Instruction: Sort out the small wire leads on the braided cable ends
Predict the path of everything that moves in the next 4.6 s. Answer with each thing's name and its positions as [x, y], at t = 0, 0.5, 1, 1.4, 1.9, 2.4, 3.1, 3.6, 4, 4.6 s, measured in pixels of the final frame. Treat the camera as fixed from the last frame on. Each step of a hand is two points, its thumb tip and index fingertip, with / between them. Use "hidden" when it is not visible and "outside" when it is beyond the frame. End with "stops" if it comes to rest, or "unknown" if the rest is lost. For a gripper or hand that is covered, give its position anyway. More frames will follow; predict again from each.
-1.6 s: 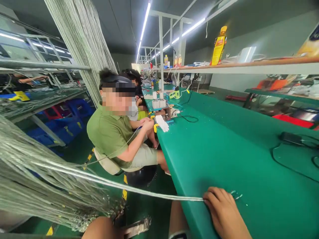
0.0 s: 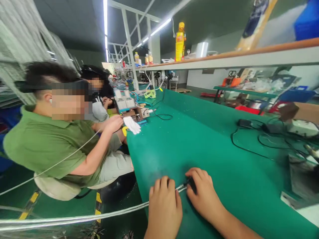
silver braided cable with wire leads: [117, 212] [134, 205] [142, 202] [124, 209] [125, 210] [125, 211] [143, 206] [145, 204] [138, 204] [145, 204]
silver braided cable with wire leads: [117, 215] [135, 214] stops
left hand: [176, 189]/[178, 191] [182, 178]/[183, 180] [185, 180]/[187, 190] [184, 184]/[189, 192] unknown
right hand: [193, 185]/[187, 177] [193, 182]/[189, 173] [189, 180]/[188, 184] [189, 183]/[187, 185] unknown

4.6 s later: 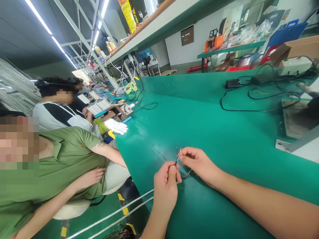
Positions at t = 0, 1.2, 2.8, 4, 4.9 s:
left hand: [174, 164]/[179, 169] [177, 166]/[179, 166] outside unknown
right hand: [180, 157]/[180, 160] [180, 151]/[179, 160] [206, 129]/[224, 175] unknown

